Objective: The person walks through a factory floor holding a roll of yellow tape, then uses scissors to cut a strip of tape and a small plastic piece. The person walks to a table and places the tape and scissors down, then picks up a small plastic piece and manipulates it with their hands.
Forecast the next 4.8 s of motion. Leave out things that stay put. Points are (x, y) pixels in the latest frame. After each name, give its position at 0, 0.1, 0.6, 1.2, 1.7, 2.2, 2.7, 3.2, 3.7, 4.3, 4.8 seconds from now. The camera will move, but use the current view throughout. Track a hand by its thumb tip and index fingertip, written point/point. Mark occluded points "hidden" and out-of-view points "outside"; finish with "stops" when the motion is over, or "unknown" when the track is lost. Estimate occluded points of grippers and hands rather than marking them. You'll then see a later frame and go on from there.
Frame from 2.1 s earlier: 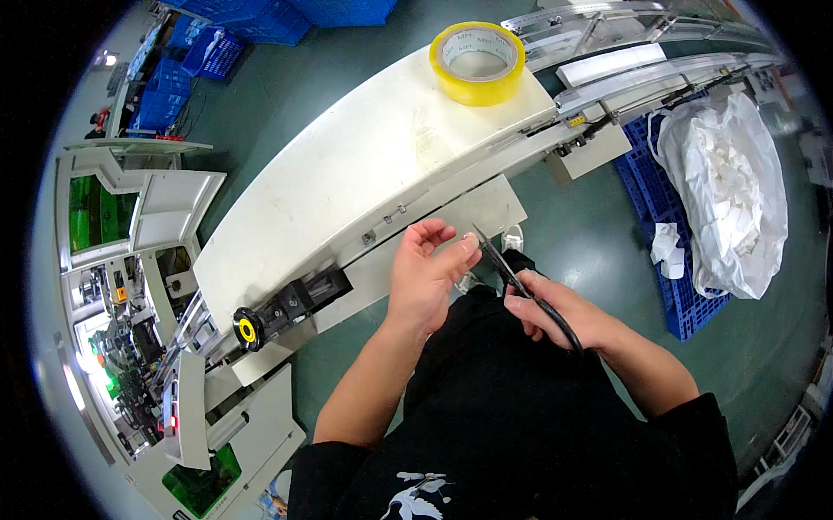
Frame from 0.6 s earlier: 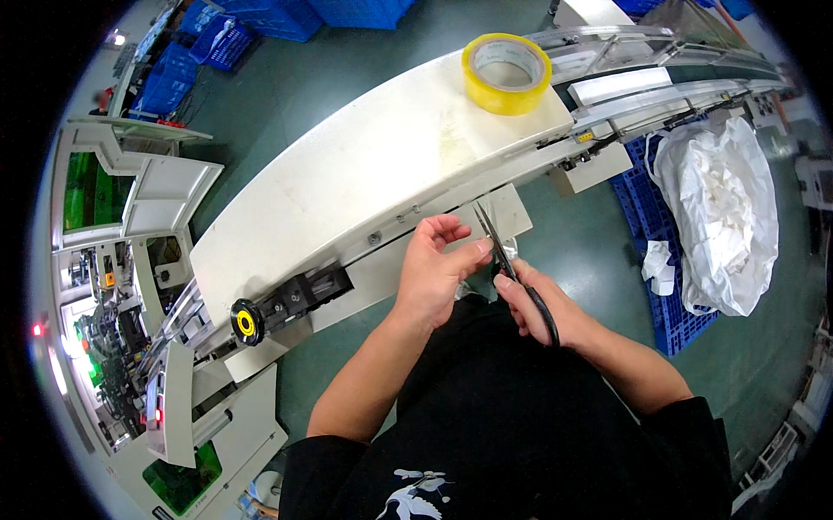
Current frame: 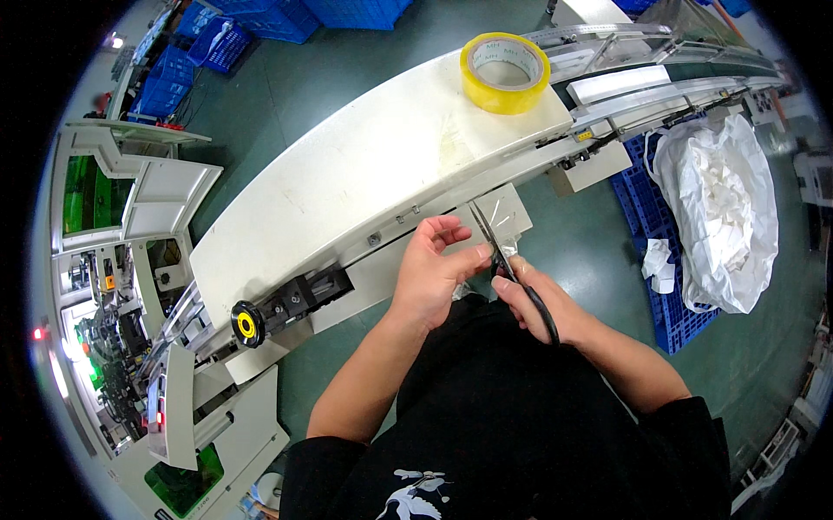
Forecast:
clear tape strip: (497, 231) (497, 232) (478, 225) (479, 222) (481, 224) (479, 222) (478, 222) (476, 225) (474, 224) (476, 226) (478, 231)
left hand: (482, 249)/(460, 222) (482, 249)/(460, 222) (469, 232)/(460, 223) (463, 218)/(464, 225) (462, 222)/(466, 228) (463, 222)/(467, 229) (464, 225)/(468, 232) (464, 227)/(467, 234) (462, 230)/(466, 237) (460, 235)/(462, 240) (467, 242)/(468, 248)
right hand: (495, 283)/(504, 284) (494, 284)/(504, 284) (491, 284)/(502, 288) (492, 283)/(499, 297) (492, 282)/(500, 293) (490, 279)/(500, 293) (488, 273)/(491, 285) (488, 274)/(491, 282) (486, 276)/(491, 283) (486, 272)/(496, 289) (482, 269)/(487, 279)

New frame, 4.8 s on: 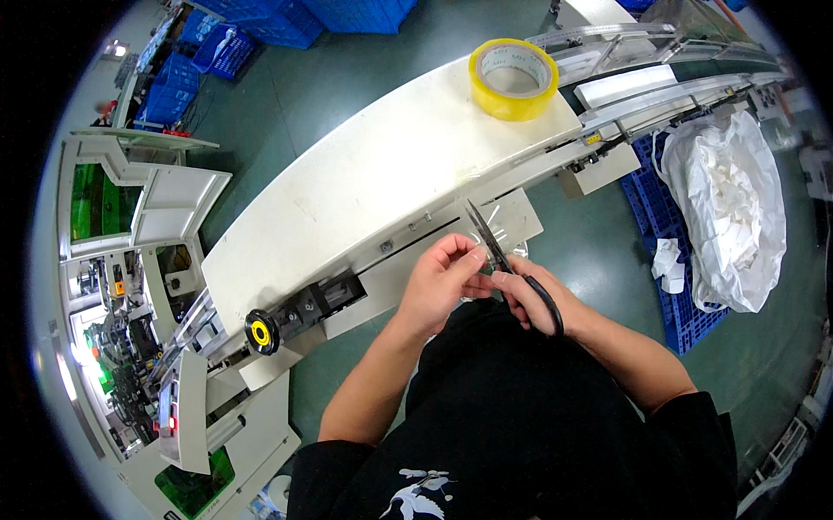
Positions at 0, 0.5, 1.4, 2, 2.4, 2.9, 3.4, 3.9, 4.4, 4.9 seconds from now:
black scissors: (513, 274) (513, 274) (515, 278) (528, 307) (585, 317) (540, 309) (534, 305) (539, 304) (542, 299) (534, 300)
clear tape strip: (489, 238) (490, 240) (449, 223) (458, 236) (444, 226) (464, 257) (464, 283) (475, 289) (487, 284) (498, 265)
left hand: (479, 249)/(480, 255) (474, 245)/(478, 255) (452, 249)/(447, 261) (433, 259)/(424, 270) (417, 242)/(413, 252) (451, 299)/(438, 302) (461, 319)/(452, 319) (464, 318)/(445, 318) (476, 304)/(461, 307) (498, 307)/(487, 305)
right hand: (495, 275)/(499, 285) (496, 277)/(501, 283) (505, 292)/(510, 291) (530, 326)/(533, 328) (584, 332)/(584, 334) (540, 317)/(527, 340) (531, 315)/(529, 332) (538, 318)/(537, 329) (536, 314)/(525, 321) (523, 302)/(511, 312)

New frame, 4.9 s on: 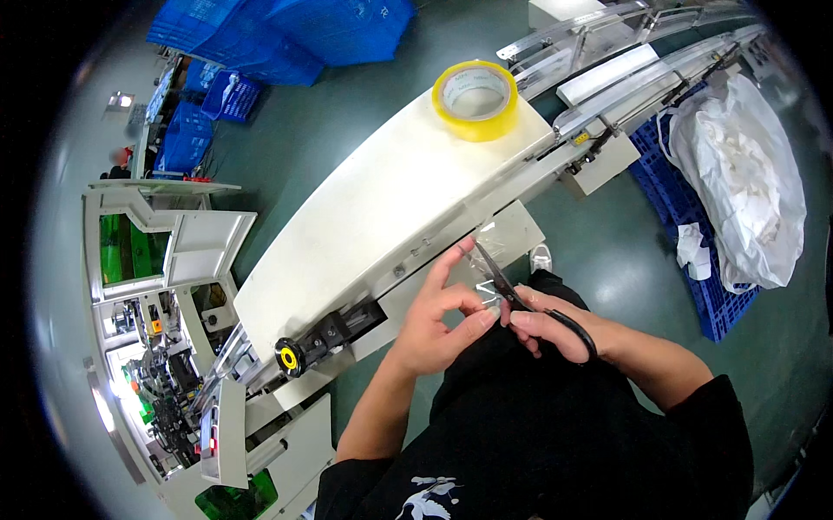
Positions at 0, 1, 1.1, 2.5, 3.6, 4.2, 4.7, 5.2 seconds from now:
black scissors: (527, 309) (526, 313) (526, 313) (550, 315) (594, 286) (486, 227) (495, 243) (542, 278)
clear tape strip: (487, 281) (483, 303) (485, 304) (498, 315) (482, 306) (433, 312) (442, 197) (402, 193)
left hand: (490, 320)/(481, 319) (478, 312)/(467, 318) (477, 311)/(467, 316) (491, 338)/(477, 338) (460, 333)/(445, 334) (431, 337)/(420, 339) (424, 183)/(432, 186) (389, 208)/(394, 217)
right hand: (513, 313)/(509, 323) (515, 326)/(504, 328) (514, 323)/(502, 327) (541, 330)/(522, 335) (571, 303)/(574, 317) (478, 246)/(492, 229) (469, 255)/(486, 238) (531, 297)/(531, 261)

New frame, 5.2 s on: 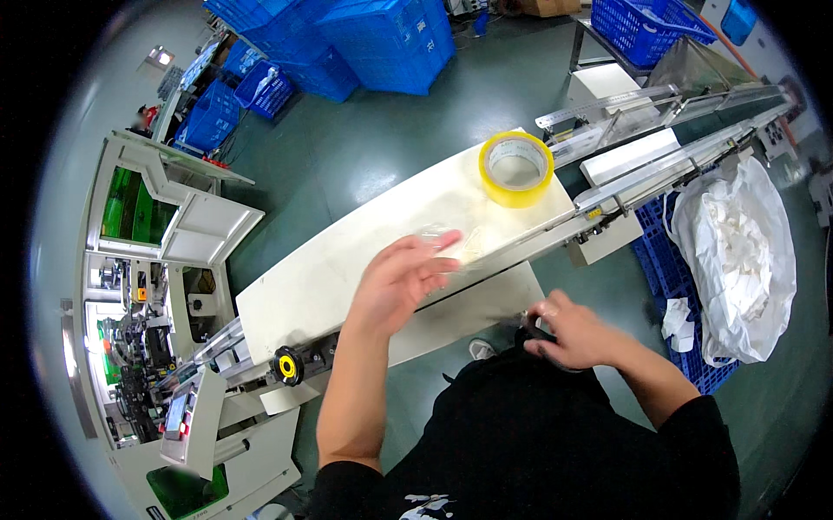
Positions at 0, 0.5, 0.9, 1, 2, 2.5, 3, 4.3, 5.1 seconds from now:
yellow tape roll: (515, 169) (515, 169) (515, 169) (515, 169) (515, 169) (515, 169) (547, 238) (669, 467) (544, 481)
black scissors: (540, 334) (394, 260) (385, 257) stops
clear tape strip: (436, 239) (344, 321) (361, 335) (360, 333) (361, 336) (370, 335) (397, 333) (698, 432) (537, 407)
clear tape strip: (472, 243) hidden hidden hidden (471, 220) (427, 278) hidden hidden hidden
left hand: (422, 250)/(425, 258) (338, 342)/(348, 333) (364, 364)/(356, 337) (367, 365)/(359, 337) (380, 374)/(371, 346) (390, 369)/(380, 345) (410, 372)/(404, 342) (683, 453)/(690, 441) (561, 430)/(549, 410)
right hand: (528, 349)/(532, 317) (407, 266)/(407, 244) (484, 217)/(478, 187) (497, 242)/(486, 215) (499, 214)/(498, 202) (434, 275)/(430, 268) (548, 281)/(556, 280) (707, 475)/(702, 477) (462, 283)/(468, 284)

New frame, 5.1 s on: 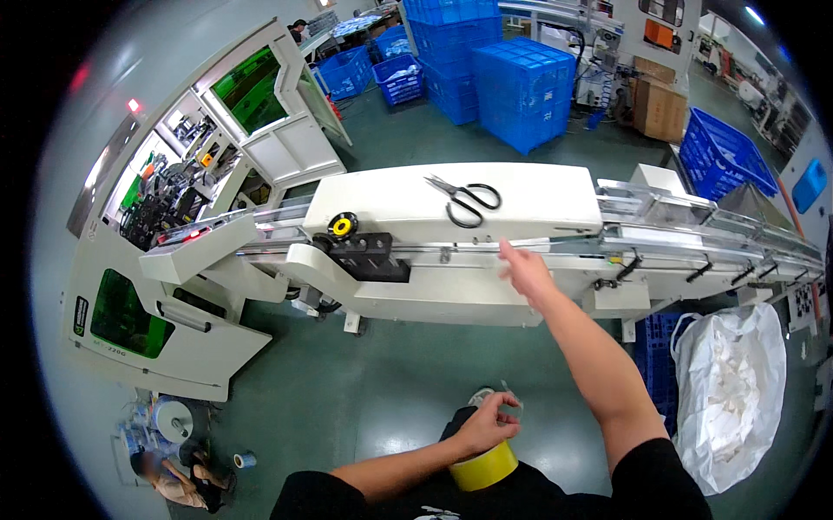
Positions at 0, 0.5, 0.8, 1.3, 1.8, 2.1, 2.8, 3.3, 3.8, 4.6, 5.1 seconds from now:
yellow tape roll: (483, 465) (492, 469) outside outside outside hidden hidden hidden hidden hidden hidden
black scissors: (463, 198) (568, 282) (628, 496) outside hidden hidden hidden hidden hidden hidden hidden
clear tape strip: (509, 394) (582, 463) (616, 494) hidden hidden hidden hidden hidden hidden hidden hidden
left hand: (519, 427)/(517, 403) (535, 441)/(540, 417) outside/(603, 507) outside outside unknown
right hand: (505, 247)/(504, 262) (583, 332)/(576, 340) (612, 503)/(606, 506) outside unknown

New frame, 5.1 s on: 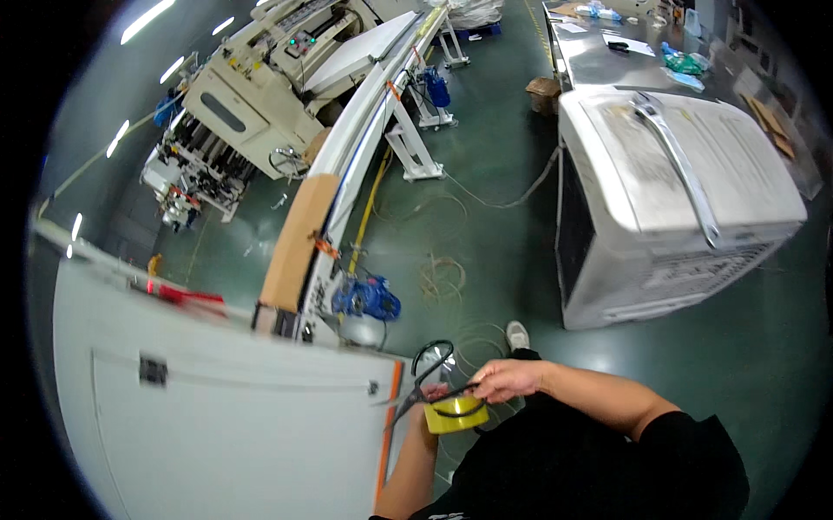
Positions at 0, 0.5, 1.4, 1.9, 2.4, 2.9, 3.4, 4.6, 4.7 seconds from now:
yellow tape roll: (456, 412) (412, 183) (614, 69) (624, 66) (624, 66) (624, 66) hidden hidden hidden
black scissors: (428, 386) (401, 155) (617, 52) (648, 68) (647, 74) (647, 74) hidden hidden hidden
clear tape strip: hidden hidden hidden hidden hidden (487, 39) hidden outside outside
clear tape strip: hidden hidden hidden hidden hidden (534, 17) hidden (558, 5) hidden
left hand: (433, 389)/(444, 388) (384, 286)/(390, 280) (427, 113)/(431, 115) (455, 75)/(459, 77) (486, 46)/(487, 47) (485, 38)/(485, 39) (489, 24)/(488, 25) outside outside
right hand: (471, 396)/(467, 402) (420, 176)/(425, 183) (620, 66)/(619, 72) (655, 81)/(652, 84) (563, 55)/(580, 56) (531, 19)/(541, 14) (552, 10)/(562, 8) (556, 7)/(560, 6) outside

